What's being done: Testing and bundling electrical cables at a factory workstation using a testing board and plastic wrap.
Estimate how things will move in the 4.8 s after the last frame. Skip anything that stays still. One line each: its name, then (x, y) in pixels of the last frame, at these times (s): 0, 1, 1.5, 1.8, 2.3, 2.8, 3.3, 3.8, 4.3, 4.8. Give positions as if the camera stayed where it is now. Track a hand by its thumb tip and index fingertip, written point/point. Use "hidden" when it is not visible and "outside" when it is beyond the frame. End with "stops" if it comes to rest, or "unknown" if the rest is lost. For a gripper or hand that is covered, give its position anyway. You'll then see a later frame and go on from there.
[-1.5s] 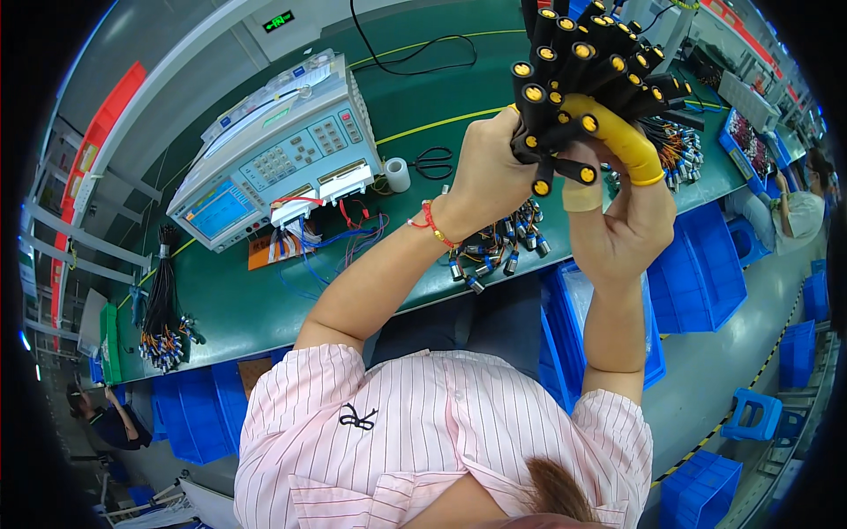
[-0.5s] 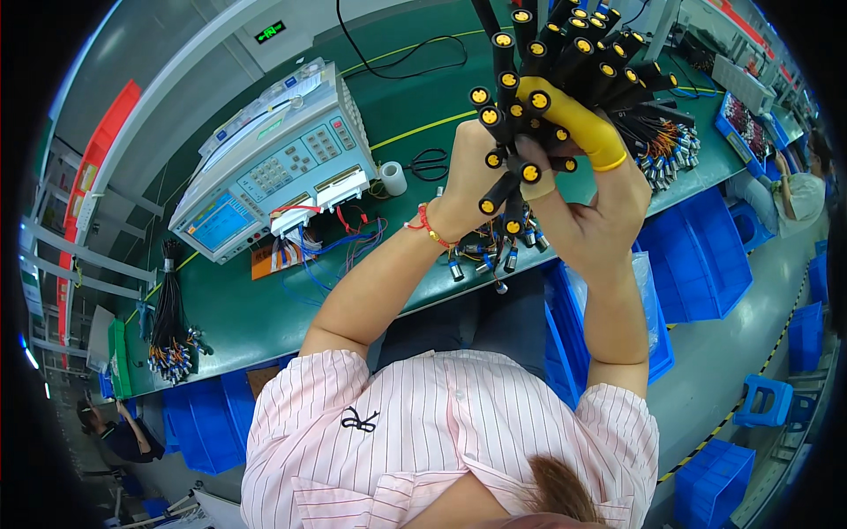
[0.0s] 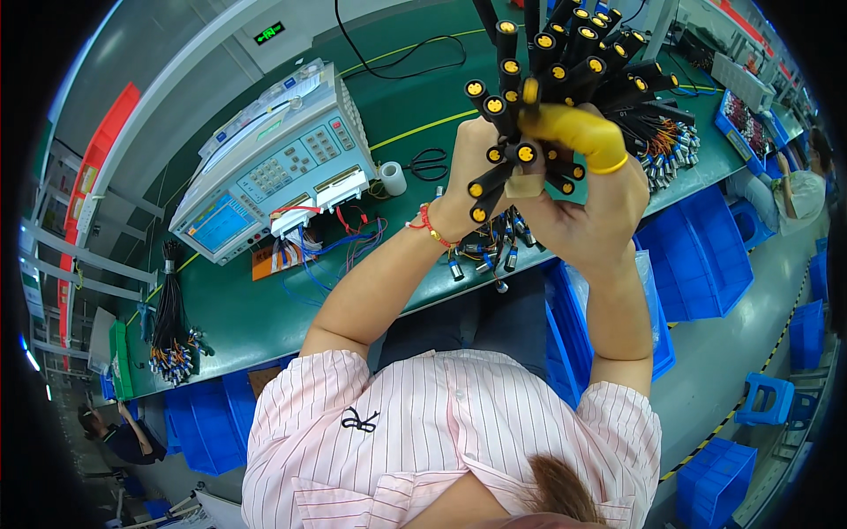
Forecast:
black cable bundle with yellow-tipped connectors: (540, 112) (532, 100) (525, 93) (533, 90) (536, 90) (539, 90) (533, 96) (531, 97) (511, 113) (519, 122)
left hand: (541, 150)/(540, 131) (538, 140)/(538, 127) (538, 141)/(541, 124) (551, 126)/(543, 104) (549, 128)/(533, 100) (554, 145)/(537, 105) (553, 139)/(534, 111) (537, 130)/(541, 113) (528, 136)/(534, 119) (514, 109)/(532, 95)
right hand: (517, 149)/(546, 106) (523, 105)/(538, 68) (531, 101)/(573, 52) (529, 171)/(547, 136) (507, 200)/(526, 137) (513, 164)/(542, 121) (563, 123)/(558, 90) (528, 135)/(554, 96) (544, 126)/(563, 93) (563, 125)/(589, 83)

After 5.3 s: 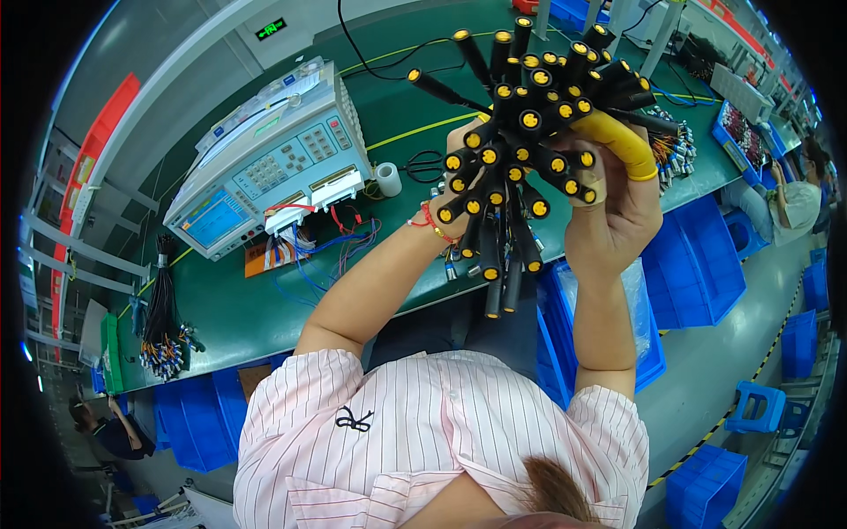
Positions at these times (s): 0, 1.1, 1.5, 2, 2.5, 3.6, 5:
black cable bundle with yellow-tipped connectors: (523, 139) (519, 162) (529, 160) (531, 161) (557, 107) (546, 208) (540, 193)
left hand: (535, 141)/(541, 125) (541, 173)/(543, 144) (540, 152)/(548, 129) (530, 134)/(550, 128) (554, 154)/(543, 119) (544, 189)/(565, 162) (541, 169)/(545, 145)
right hand: (569, 153)/(590, 121) (528, 172)/(545, 127) (564, 162)/(574, 127) (576, 199)/(612, 121) (489, 218)/(493, 165) (599, 190)/(586, 143) (609, 224)/(630, 165)

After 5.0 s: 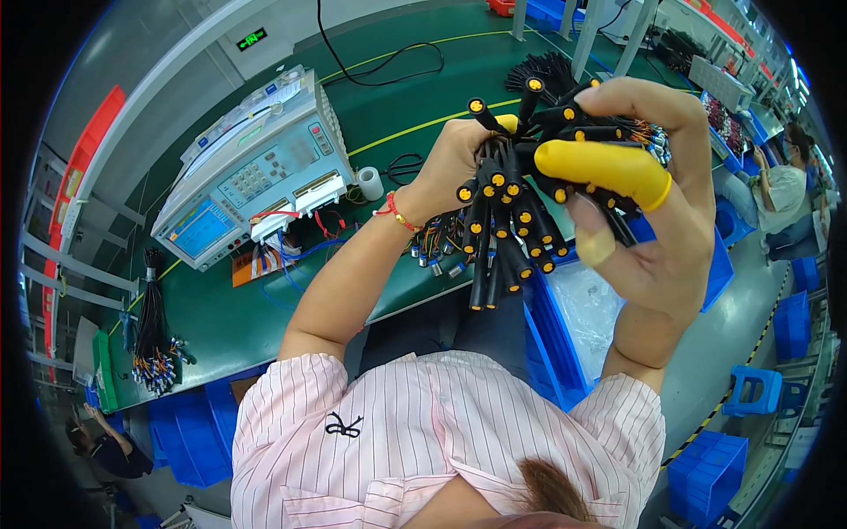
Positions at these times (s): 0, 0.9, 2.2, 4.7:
black cable bundle with yellow-tipped connectors: (516, 185) (515, 186) (478, 118) (499, 269)
left hand: (518, 164)/(521, 141) (531, 166)/(526, 135) (479, 120)/(495, 107) (615, 49)/(611, 43)
right hand: (582, 205)/(597, 147) (543, 169)/(574, 130) (625, 177)/(684, 86) (543, 216)/(548, 57)

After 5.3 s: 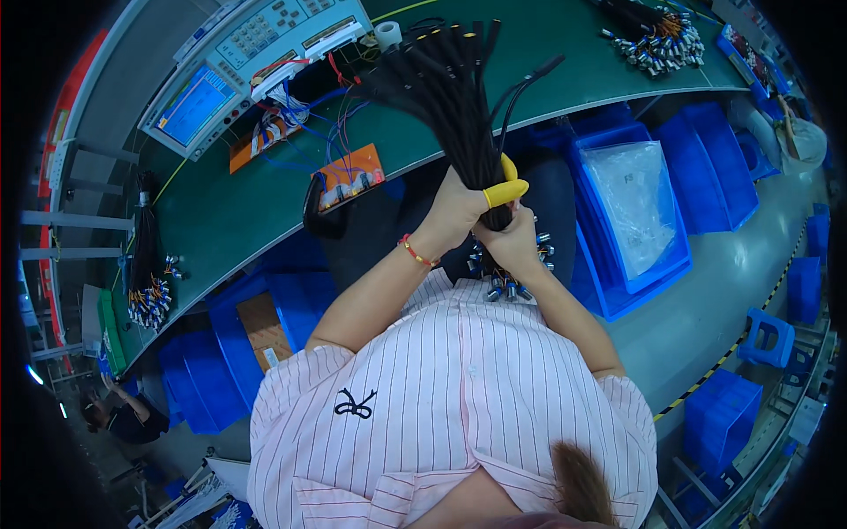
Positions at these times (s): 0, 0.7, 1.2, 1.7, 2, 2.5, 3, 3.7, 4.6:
black cable bundle with yellow-tipped connectors: (476, 159) (480, 177) (491, 191) (488, 222) (488, 185) (470, 149) (469, 149) (467, 164) (469, 183)
clear plastic wrap strip: hidden hidden hidden hidden hidden hidden hidden (669, 171) (537, 230)
left hand: (520, 184)/(514, 176) (486, 275)/(490, 254) (493, 275)/(512, 249) (493, 258)/(507, 223) (491, 270)/(509, 232) (477, 147)/(483, 162) (476, 145)/(485, 161) (476, 145)/(495, 157) (479, 154)/(499, 166)
right hand: (472, 220)/(482, 208) (553, 129)/(539, 110) (498, 169)/(492, 100) (501, 205)/(504, 134) (501, 114)/(500, 93) (622, 203)/(616, 199) (633, 205)/(636, 203) (695, 187)/(683, 181) (590, 264)/(584, 264)

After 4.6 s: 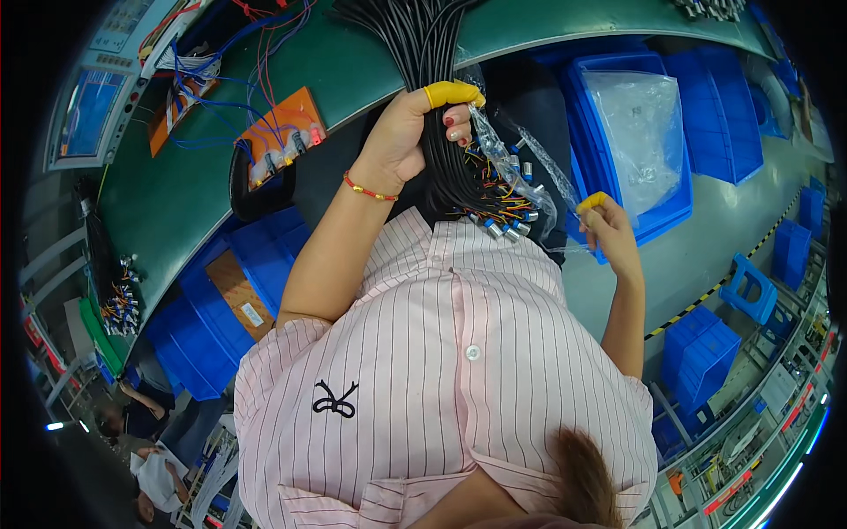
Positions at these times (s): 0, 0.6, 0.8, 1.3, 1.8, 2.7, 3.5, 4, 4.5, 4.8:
black cable bundle with yellow-tipped connectors: (439, 126) (438, 113) (436, 123) (432, 123) (429, 126) (494, 120) (489, 117) (558, 181) (505, 159) (426, 125)
clear plastic wrap strip: (529, 179) (523, 171) (528, 176) (461, 59) (506, 124) (447, 92) (559, 170) (587, 196) (522, 166) (460, 84)
left hand: (453, 86)/(482, 101) (453, 87)/(483, 97) (452, 89)/(481, 97) (452, 82)/(480, 92) (456, 84)/(489, 93) (525, 168)/(519, 173) (531, 146)/(525, 142) (548, 220)/(538, 192) (528, 217)/(527, 182) (472, 115)/(454, 96)
right hand: (588, 215)/(581, 212) (511, 98)/(517, 92) (532, 102)/(529, 98) (482, 107)/(488, 96) (532, 144)/(518, 150) (499, 51)/(477, 61) (529, 108)/(510, 110) (604, 209)/(613, 196) (549, 152)/(547, 171) (515, 126)/(510, 113)

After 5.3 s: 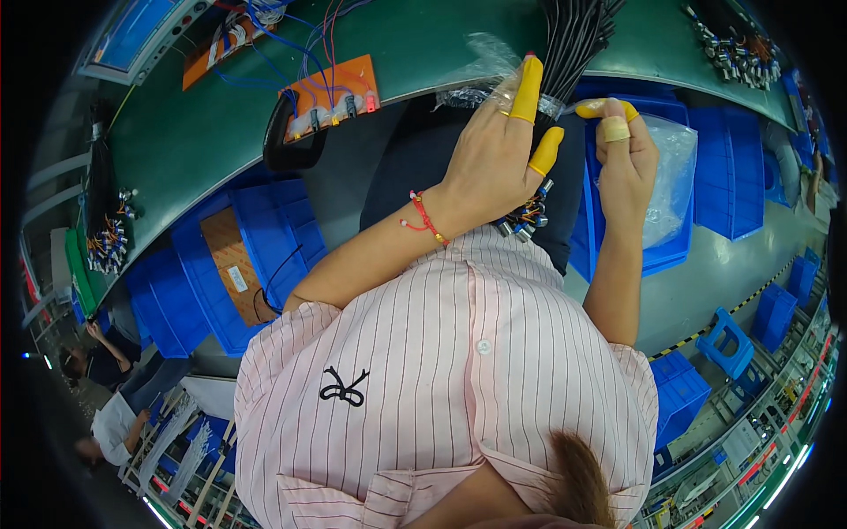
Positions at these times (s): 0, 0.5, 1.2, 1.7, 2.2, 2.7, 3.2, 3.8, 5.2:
clear plastic wrap strip: (503, 95) (530, 94) (542, 70) (540, 83) (494, 59) (558, 75) (588, 119) (553, 74) (559, 72)
left hand: (552, 137)/(536, 66) (499, 84)/(524, 57) (535, 81)/(541, 40) (522, 75)/(546, 55) (511, 61)/(545, 51) (544, 56)/(573, 57) (571, 108)/(587, 93) (545, 64)/(546, 45) (540, 43)/(546, 44)
right hand: (611, 108)/(591, 104) (569, 117)/(566, 113) (545, 97)/(569, 103) (580, 44)/(568, 21) (541, 66)/(534, 41) (592, 73)/(587, 60) (634, 114)/(624, 94) (567, 74)/(563, 72) (581, 87)/(577, 78)

